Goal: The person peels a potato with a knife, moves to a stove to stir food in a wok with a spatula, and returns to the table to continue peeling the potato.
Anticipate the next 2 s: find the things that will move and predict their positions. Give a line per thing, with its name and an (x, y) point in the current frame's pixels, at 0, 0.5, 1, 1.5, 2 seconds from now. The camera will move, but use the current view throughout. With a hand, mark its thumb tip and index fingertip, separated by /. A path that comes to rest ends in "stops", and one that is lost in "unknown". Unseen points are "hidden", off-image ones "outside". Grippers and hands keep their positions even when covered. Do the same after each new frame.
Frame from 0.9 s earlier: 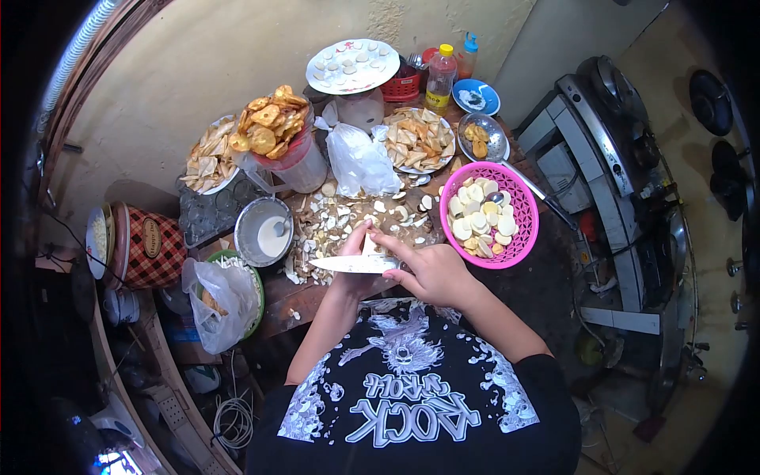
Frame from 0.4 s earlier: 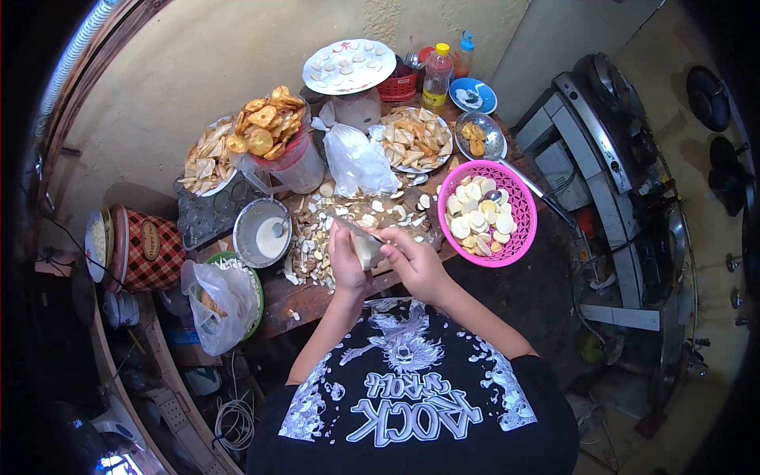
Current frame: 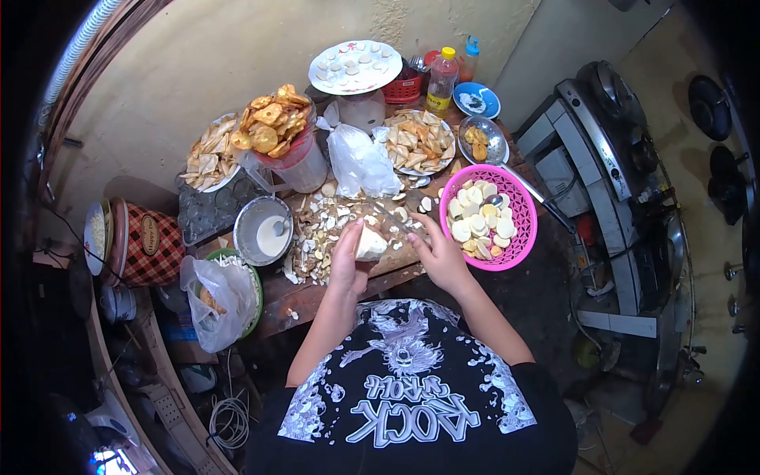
kitchen knife: (394, 220) (357, 250) (358, 251) (353, 224) (392, 224)
left hand: (352, 222)/(368, 225) (347, 224)/(365, 225) (354, 223)/(362, 224) (346, 224)/(351, 225) (346, 221)/(366, 222)
right hand: (410, 238)/(413, 219) (384, 266)/(380, 234) (384, 266)/(380, 229) (374, 250)/(373, 222) (405, 241)/(407, 221)

